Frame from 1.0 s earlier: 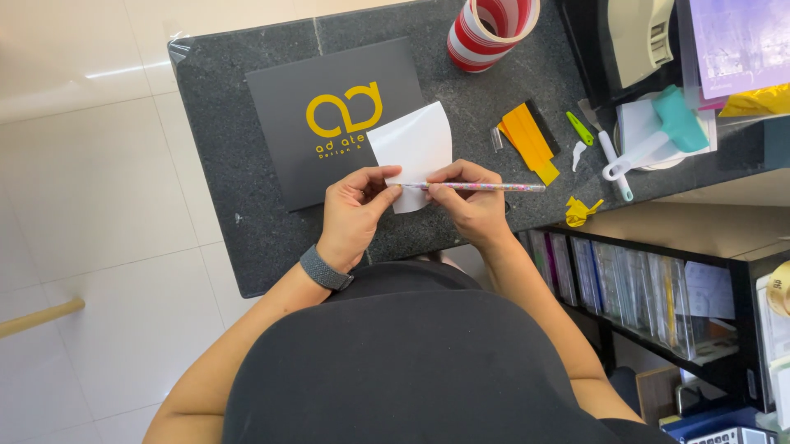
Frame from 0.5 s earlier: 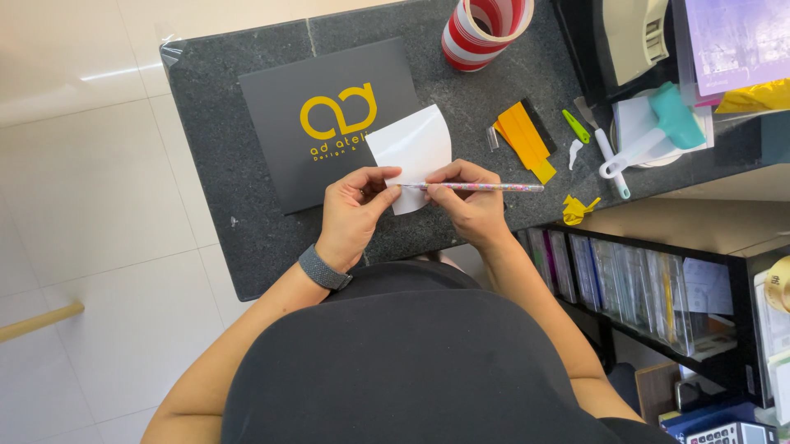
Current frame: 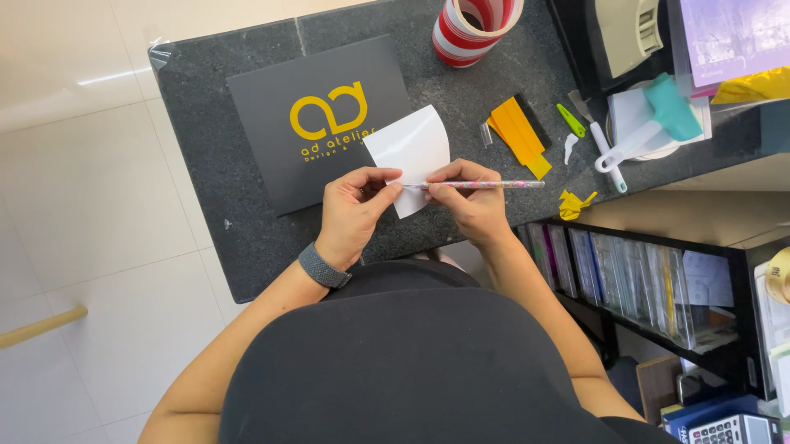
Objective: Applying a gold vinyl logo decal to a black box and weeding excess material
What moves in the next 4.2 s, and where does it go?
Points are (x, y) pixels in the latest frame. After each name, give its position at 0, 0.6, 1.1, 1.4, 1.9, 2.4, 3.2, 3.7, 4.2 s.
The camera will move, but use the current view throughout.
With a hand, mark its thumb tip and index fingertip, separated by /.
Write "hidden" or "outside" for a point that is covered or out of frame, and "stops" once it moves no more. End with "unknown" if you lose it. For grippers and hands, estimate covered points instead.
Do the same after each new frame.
white decal backing sheet: (409, 158) (452, 171) (480, 167) (475, 171) stops
pink patterned weeding pen: (475, 185) (527, 193) (539, 151) (447, 86) (348, 67) (347, 73) stops
left hand: (402, 184)/(400, 173) (459, 195)/(452, 175) (469, 200)/(476, 176) (407, 200)/(406, 198) (355, 195)/(355, 162) (356, 190)/(356, 155) (359, 194)/(354, 155) (362, 192)/(352, 150) (368, 195)/(350, 145)
right hand: (430, 184)/(430, 179) (491, 189)/(489, 185) (506, 155)/(513, 148) (417, 114)/(419, 102) (346, 109)/(345, 94) stops

